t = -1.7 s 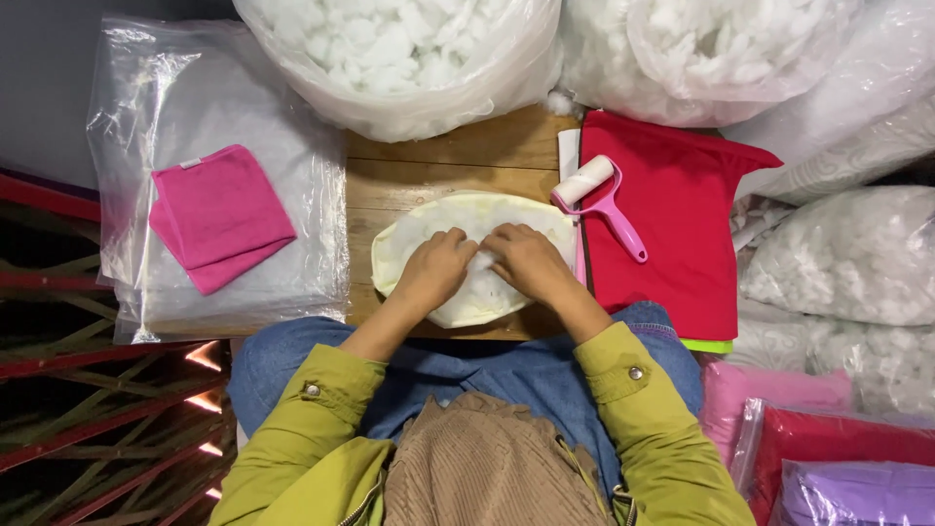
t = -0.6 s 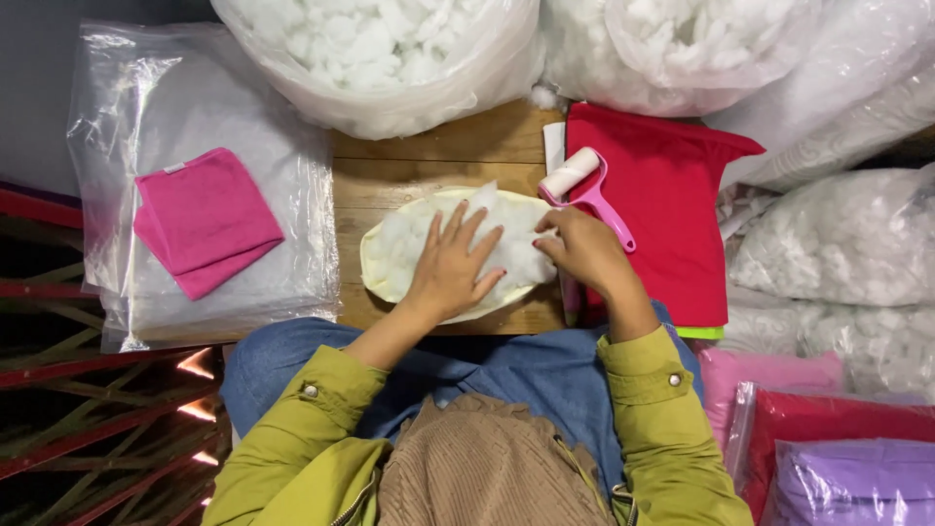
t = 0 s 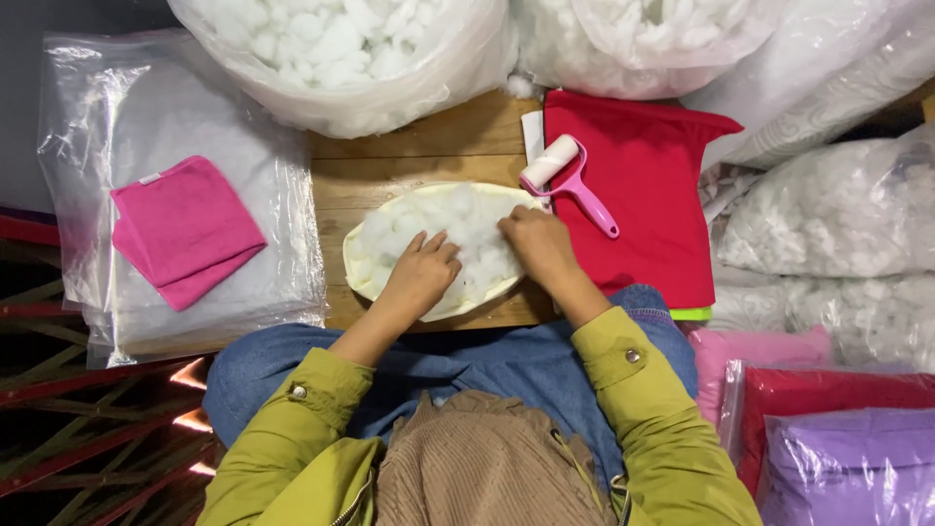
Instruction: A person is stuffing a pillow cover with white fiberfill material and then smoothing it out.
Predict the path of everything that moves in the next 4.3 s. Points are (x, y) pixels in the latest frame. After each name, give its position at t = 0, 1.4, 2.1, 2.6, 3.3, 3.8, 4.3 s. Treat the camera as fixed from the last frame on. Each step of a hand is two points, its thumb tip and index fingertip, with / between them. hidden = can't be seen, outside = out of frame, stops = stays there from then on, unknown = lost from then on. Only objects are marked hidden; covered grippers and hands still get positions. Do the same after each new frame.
left hand: (453, 272)/(453, 268) (447, 301)/(434, 230) (478, 279)/(467, 221) (450, 302)/(431, 215) (440, 300)/(431, 220) (420, 285)/(427, 221) (440, 284)/(439, 212)
right hand: (509, 233)/(503, 230) (453, 285)/(445, 233) (519, 245)/(510, 227) (465, 261)/(472, 199) (448, 258)/(446, 217) (478, 273)/(453, 221) (451, 248)/(445, 206)

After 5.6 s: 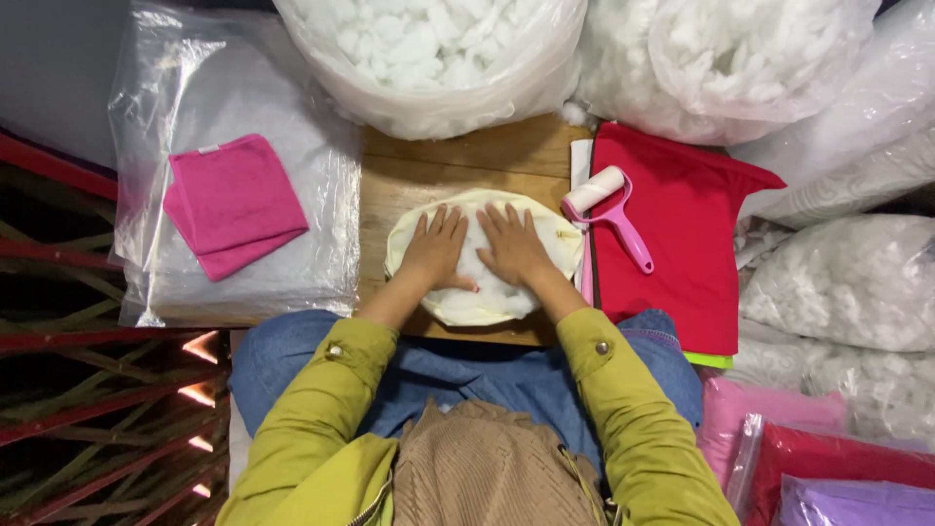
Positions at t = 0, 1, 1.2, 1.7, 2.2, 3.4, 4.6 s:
pale yellow pillow cover with stuffing: (482, 257) (470, 252) (471, 254) (473, 250) (493, 275) (478, 258) (471, 243)
left hand: (474, 289)/(465, 221) (385, 236)/(383, 232) (397, 231)/(393, 236) (376, 230)/(375, 237) (413, 238)/(404, 242) (474, 276)/(459, 206) (434, 248)/(453, 219)
right hand: (479, 252)/(479, 215) (562, 245)/(569, 244) (560, 247)/(563, 244) (569, 251)/(575, 243) (587, 242)/(577, 238) (509, 249)/(518, 209) (509, 248)/(486, 232)

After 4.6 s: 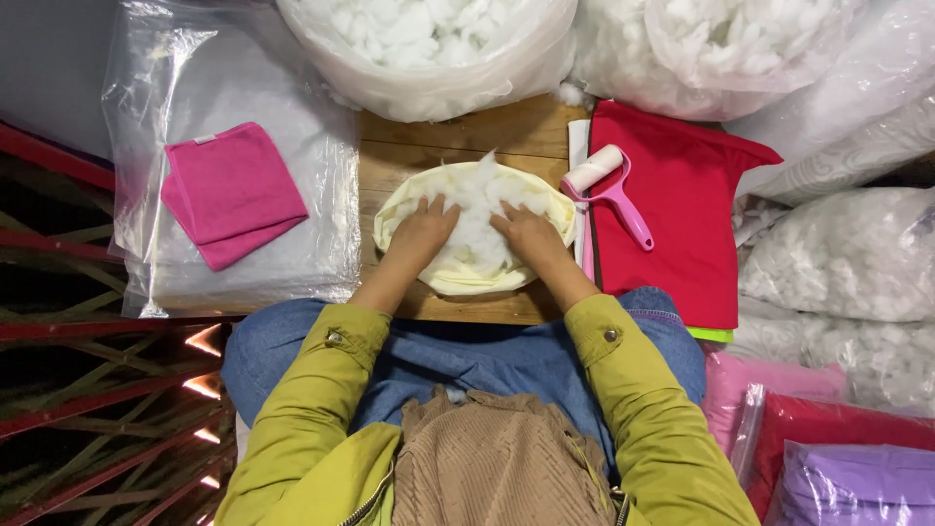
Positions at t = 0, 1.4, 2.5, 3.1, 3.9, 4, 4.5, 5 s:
pale yellow pillow cover with stuffing: (473, 229) (477, 227) (474, 227) (486, 215) (489, 211) (486, 212) (495, 213) (481, 202)
left hand: (437, 234)/(455, 206) (470, 266)/(466, 199) (385, 217)/(373, 218) (426, 198)/(419, 200) (406, 213)/(401, 211) (400, 207)/(392, 208) (424, 208)/(419, 164) (394, 199)/(372, 158)
right hand: (510, 233)/(488, 218) (499, 263)/(488, 214) (563, 226)/(572, 222) (560, 196)/(563, 199) (585, 209)/(579, 181) (585, 208)/(582, 190) (568, 190)/(577, 167) (582, 204)/(579, 181)

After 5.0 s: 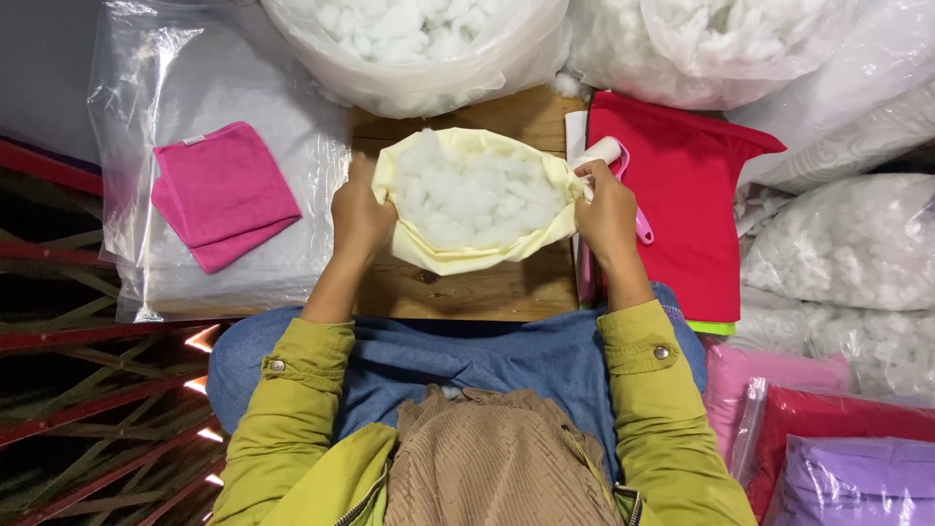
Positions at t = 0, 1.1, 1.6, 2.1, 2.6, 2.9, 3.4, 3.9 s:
pale yellow pillow cover with stuffing: (476, 200) (474, 192) (474, 206) (476, 226) (478, 234) (484, 221) (482, 198) (475, 202)
left hand: (388, 200)/(364, 158) (395, 184)/(386, 172) (352, 185)/(372, 171) (364, 215)/(379, 184) (404, 169)/(408, 163) (408, 191)/(366, 167) (410, 217)/(405, 221) (407, 197)/(391, 188)
right hand: (580, 200)/(576, 177) (572, 173)/(570, 171) (606, 197)/(593, 174) (591, 202)/(578, 183) (539, 200)/(546, 203) (559, 188)/(566, 187) (548, 176)/(545, 171) (544, 189)/(549, 171)

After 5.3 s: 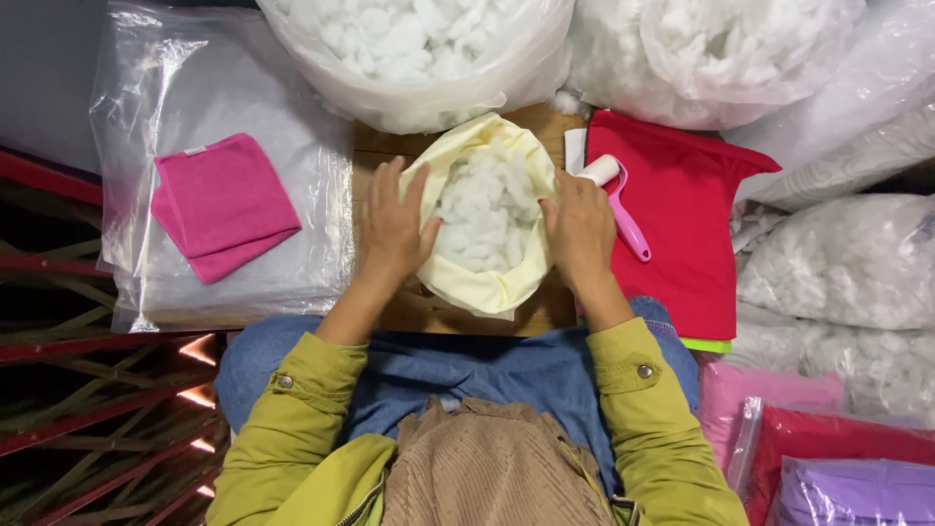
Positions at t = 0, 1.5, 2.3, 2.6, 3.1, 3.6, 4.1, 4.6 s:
pale yellow pillow cover with stuffing: (484, 215) (471, 202) (467, 207) (471, 213) (482, 203) stops
handful of white fiberfill: hidden hidden hidden hidden hidden outside (489, 77) (483, 203)
left hand: (436, 217)/(424, 167) (468, 211)/(476, 160) (463, 200)/(464, 163) (469, 208)/(465, 174) (462, 102)/(454, 70) outside (467, 108)/(460, 95) (474, 228)/(468, 185)
right hand: (543, 205)/(558, 173) (483, 210)/(484, 168) (479, 211)/(477, 176) (480, 204)/(490, 170) (485, 112)/(491, 77) outside (525, 110)/(524, 81) (503, 229)/(507, 186)

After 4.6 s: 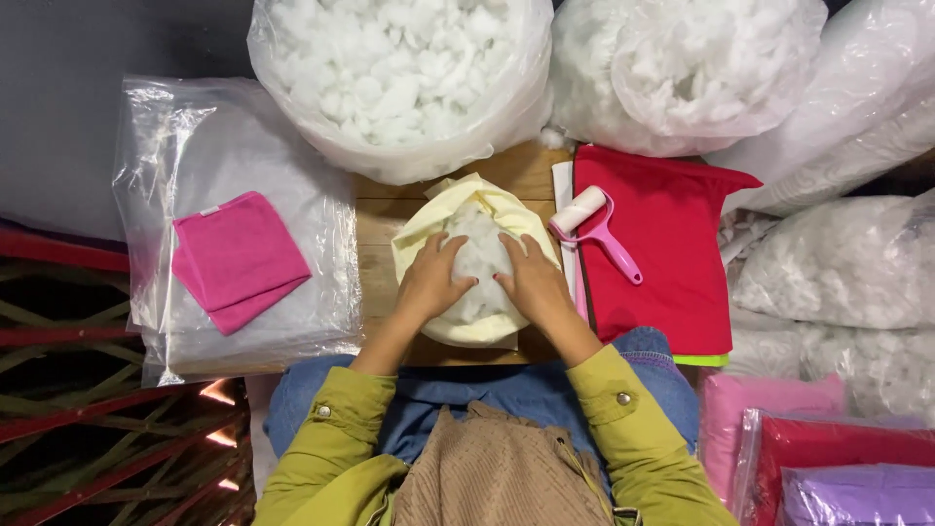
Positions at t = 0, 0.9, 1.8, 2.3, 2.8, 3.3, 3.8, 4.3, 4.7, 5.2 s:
handful of white fiberfill: hidden hidden hidden hidden hidden hidden (418, 89) (481, 176) (474, 254) (487, 252)
left hand: (472, 281)/(464, 239) (462, 257)/(466, 254) (458, 265)/(454, 253) (468, 294)/(470, 250) (463, 271)/(456, 233) (439, 183)/(433, 154) (395, 106)/(399, 103) (460, 184)/(459, 180) (451, 268)/(443, 227) (455, 265)/(462, 232)
right hand: (500, 279)/(501, 237) (499, 267)/(499, 254) (541, 254)/(546, 244) (499, 302)/(491, 283) (479, 261)/(474, 228) (475, 194)/(471, 164) (437, 110)/(428, 90) (510, 191)/(521, 173) (507, 272)/(495, 235) (511, 243)/(512, 226)

